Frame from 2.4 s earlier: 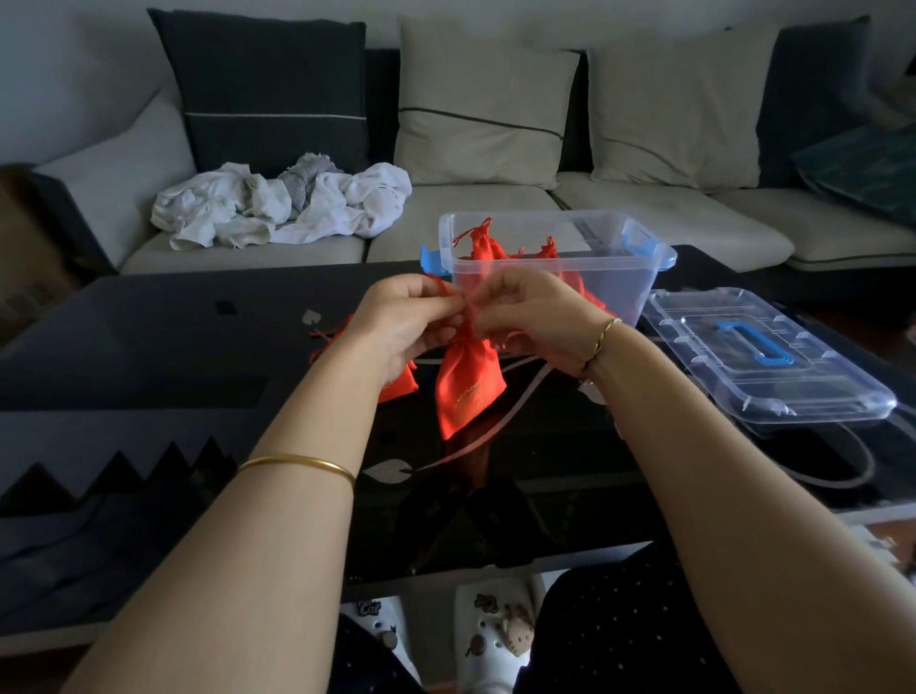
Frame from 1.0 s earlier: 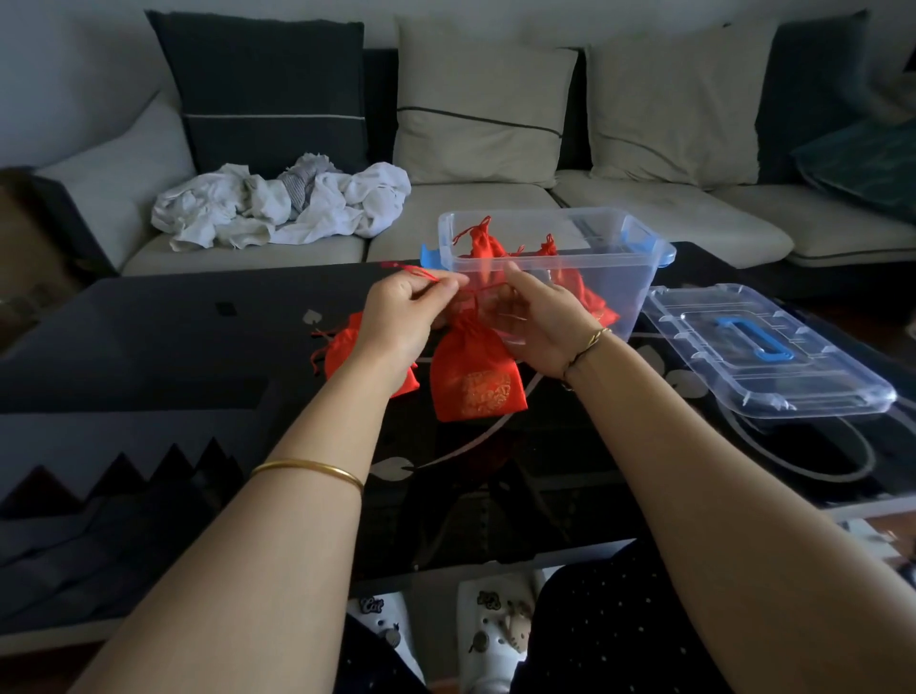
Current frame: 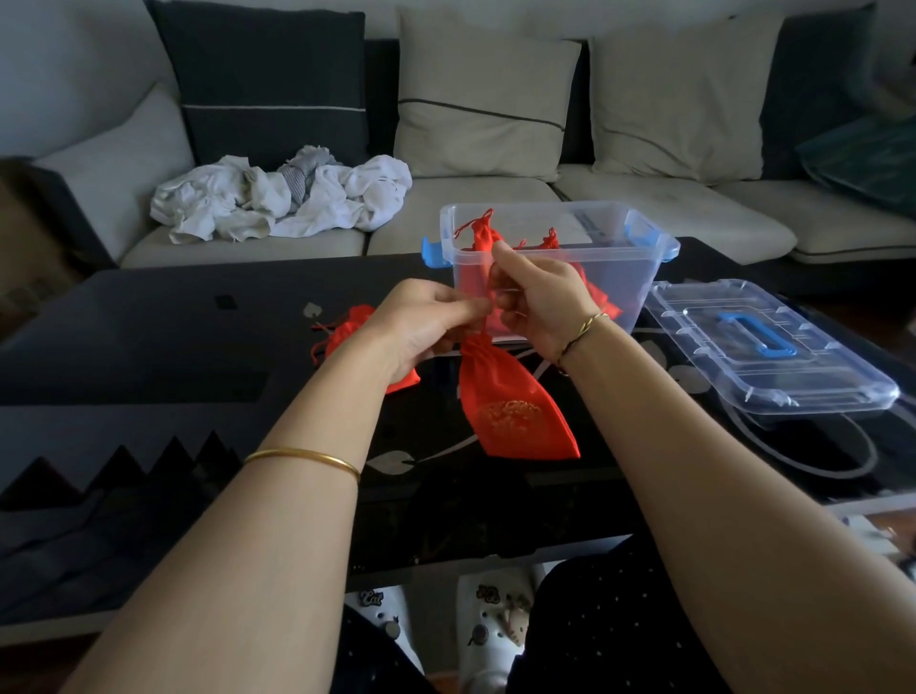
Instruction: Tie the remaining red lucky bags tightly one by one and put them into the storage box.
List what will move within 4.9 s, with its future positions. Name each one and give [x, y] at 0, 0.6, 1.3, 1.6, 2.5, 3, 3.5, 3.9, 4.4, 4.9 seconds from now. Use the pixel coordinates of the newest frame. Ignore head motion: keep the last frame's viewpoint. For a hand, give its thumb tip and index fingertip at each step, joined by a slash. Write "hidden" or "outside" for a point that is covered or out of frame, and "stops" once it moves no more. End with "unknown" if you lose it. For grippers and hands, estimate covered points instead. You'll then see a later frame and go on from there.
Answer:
red drawstring lucky bag with gold emblem: [510, 405] [505, 385] [496, 378] [483, 373] [480, 352] [491, 340] [509, 219] [489, 240] stops
left hand: [493, 304]/[491, 316] [459, 294]/[464, 296] [461, 313]/[449, 279] [456, 288]/[455, 278] [432, 288]/[432, 302] [443, 282]/[453, 297] [431, 253]/[441, 250] [389, 287]/[396, 295] [353, 366]/[328, 365] [371, 300]/[367, 326]
right hand: [493, 243]/[493, 275] [462, 312]/[471, 304] [468, 296]/[463, 305] [473, 297]/[470, 313] [493, 295]/[503, 312] [489, 341]/[507, 297] [526, 192]/[527, 181] [541, 213]/[534, 214] [402, 360]/[416, 369] [420, 368]/[423, 349]

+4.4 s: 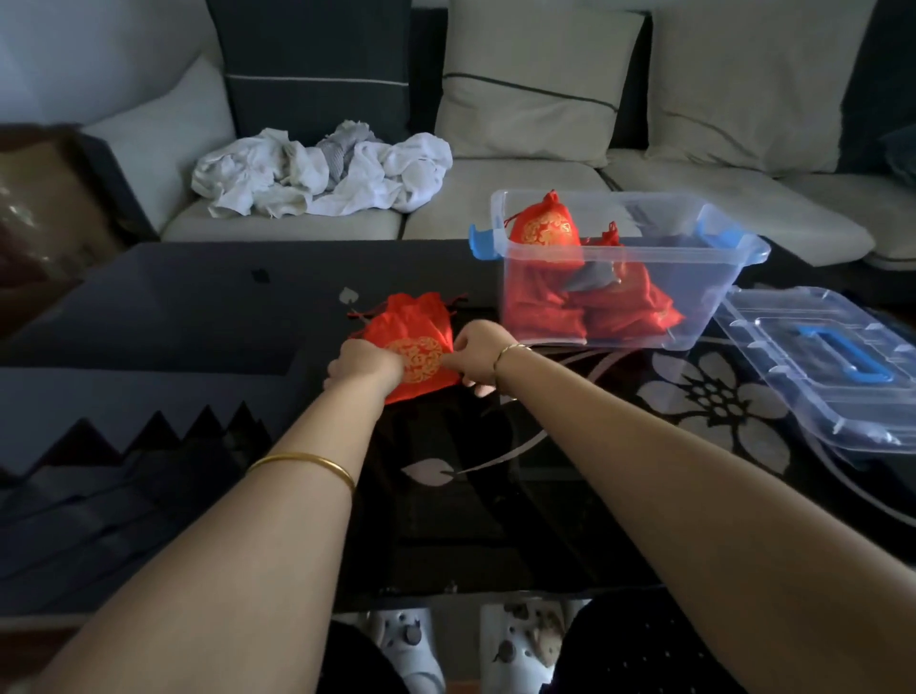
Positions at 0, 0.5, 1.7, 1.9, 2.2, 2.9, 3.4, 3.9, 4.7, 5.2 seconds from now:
red drawstring lucky bag with gold emblem: [411, 348] [433, 351] [511, 373] [508, 373] [512, 382] [513, 392] [531, 423] [524, 401] [526, 392] [557, 388]
left hand: [391, 360]/[364, 356] [417, 292]/[410, 319] [434, 279]/[470, 288] [424, 290]/[442, 294] [413, 281]/[437, 318] [500, 234]/[522, 255] [545, 278]/[555, 291] [524, 286]/[537, 277] [536, 264]/[559, 229] [521, 258]/[531, 227]
right hand: [444, 358]/[459, 369] [464, 368]/[469, 349] [575, 349]/[568, 335] [587, 340]/[587, 344] [599, 311]/[602, 348] [603, 229]/[589, 264] [562, 246]/[535, 280] [536, 305]/[540, 334] [531, 292]/[521, 302] [565, 264]/[553, 290]

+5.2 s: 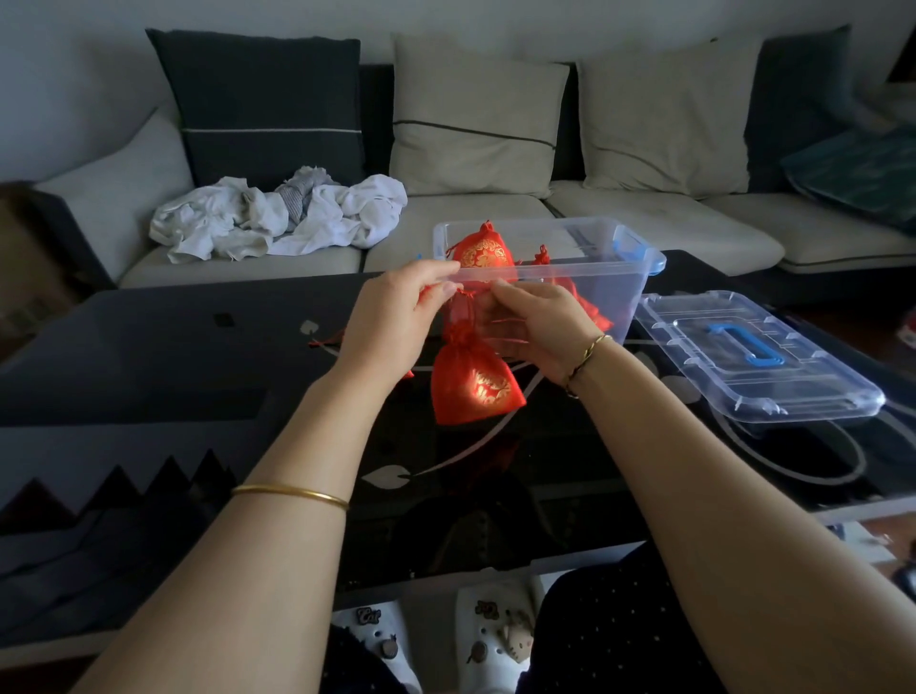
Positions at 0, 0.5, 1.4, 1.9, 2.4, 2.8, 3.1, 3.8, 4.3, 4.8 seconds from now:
red drawstring lucky bag with gold emblem: [474, 379] [494, 354] [500, 391] [485, 385] [476, 382] [454, 389] [471, 381] [473, 392] [499, 375] [534, 211]
left hand: [448, 279]/[455, 253] [405, 270]/[415, 309] [474, 311]/[474, 322] [448, 312]/[452, 320] [427, 316]/[436, 320] [437, 298]/[445, 286] [459, 312]/[460, 306] [440, 308]/[442, 324] [456, 300]/[464, 308] [398, 277]/[400, 281]
right hand: [488, 282]/[478, 304] [533, 299]/[530, 303] [484, 290]/[471, 315] [454, 328]/[457, 320] [449, 316]/[454, 331] [468, 314]/[470, 342] [467, 315]/[462, 328] [492, 325]/[490, 339] [498, 350]/[508, 334] [542, 197]/[552, 203]

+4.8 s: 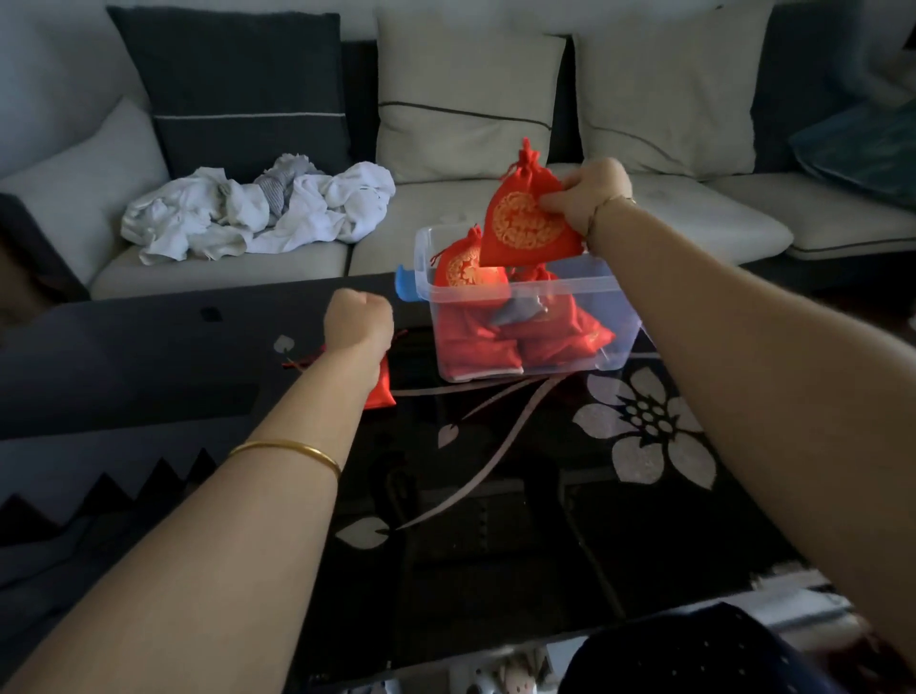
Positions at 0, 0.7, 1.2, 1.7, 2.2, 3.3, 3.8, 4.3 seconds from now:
red drawstring lucky bag with gold emblem: [527, 219] [547, 288] stops
red drawstring lucky bag with gold emblem: [375, 386] [369, 391] [436, 481] [454, 441] [448, 439] [464, 428] [471, 411] [458, 457]
left hand: [373, 299]/[377, 300] [372, 421]/[376, 395] [395, 435]/[366, 415] [418, 369]/[418, 372] [427, 364]/[426, 366] [350, 352]/[359, 387] [335, 274]/[351, 309] [483, 332]/[484, 323]
right hand: [536, 202]/[547, 208] [438, 316]/[427, 324] [456, 469]/[468, 463] [495, 409]/[495, 359] [505, 356]/[492, 374] [548, 351]/[542, 360] [595, 315]/[586, 325] [477, 267]/[473, 318]

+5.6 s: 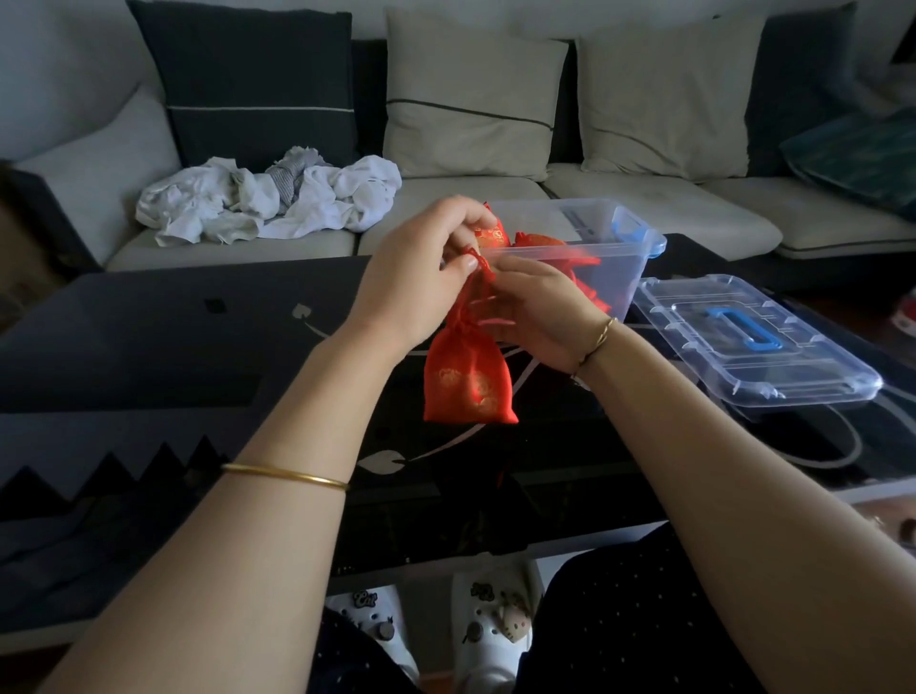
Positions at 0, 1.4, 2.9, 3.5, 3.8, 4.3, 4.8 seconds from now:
left hand: [470, 256]/[493, 221] [386, 255]/[400, 263] [450, 291]/[452, 294] [417, 261]/[437, 259] [466, 301]/[473, 299] [453, 292]/[454, 301] [453, 297]/[457, 301]
right hand: [478, 273]/[460, 277] [524, 272]/[530, 293] [449, 300]/[443, 295] [458, 302]/[459, 316] [471, 296]/[469, 316] [492, 301]/[492, 305] [480, 338]/[494, 320]

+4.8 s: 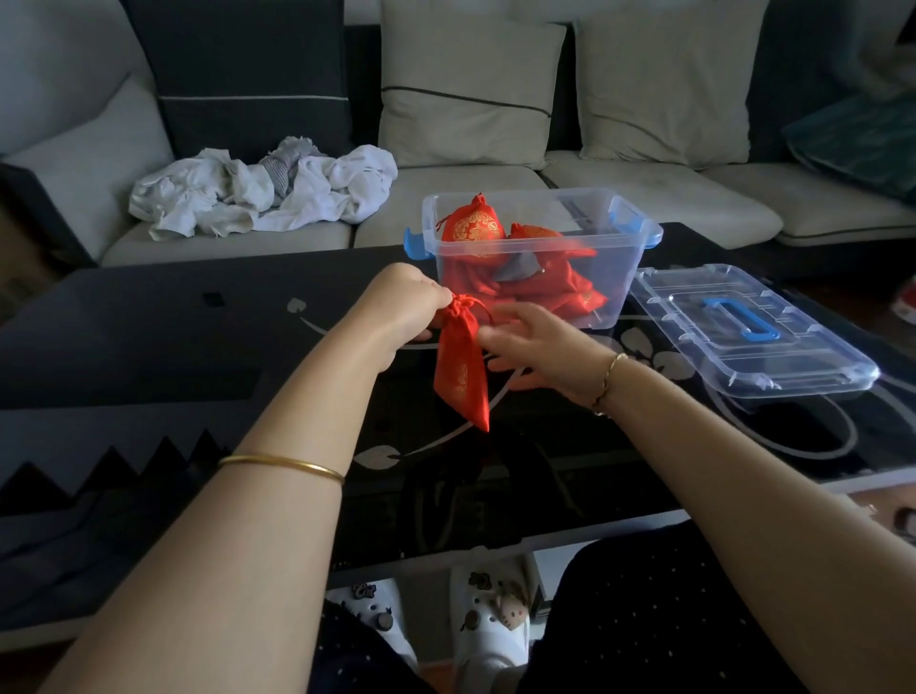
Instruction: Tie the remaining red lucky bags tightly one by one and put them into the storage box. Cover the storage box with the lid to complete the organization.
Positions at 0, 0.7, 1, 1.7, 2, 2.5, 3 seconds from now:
red drawstring lucky bag with gold emblem: [461, 363] [530, 171] [533, 231] stops
clear plastic lid with blue handle: [747, 326] [747, 326] [743, 328] [732, 333] [639, 164] [508, 233] [515, 238]
left hand: [445, 292]/[449, 296] [475, 148]/[487, 148] [485, 186]/[495, 186] [514, 188]/[535, 183] [453, 171]/[447, 157] [433, 214]/[437, 224] [436, 224]/[435, 219]
right hand: [473, 333]/[488, 314] [557, 158]/[557, 164] [577, 189]/[567, 201] [709, 330]/[712, 310] [674, 192]/[667, 175] [604, 221]/[574, 214] [650, 215]/[657, 197]

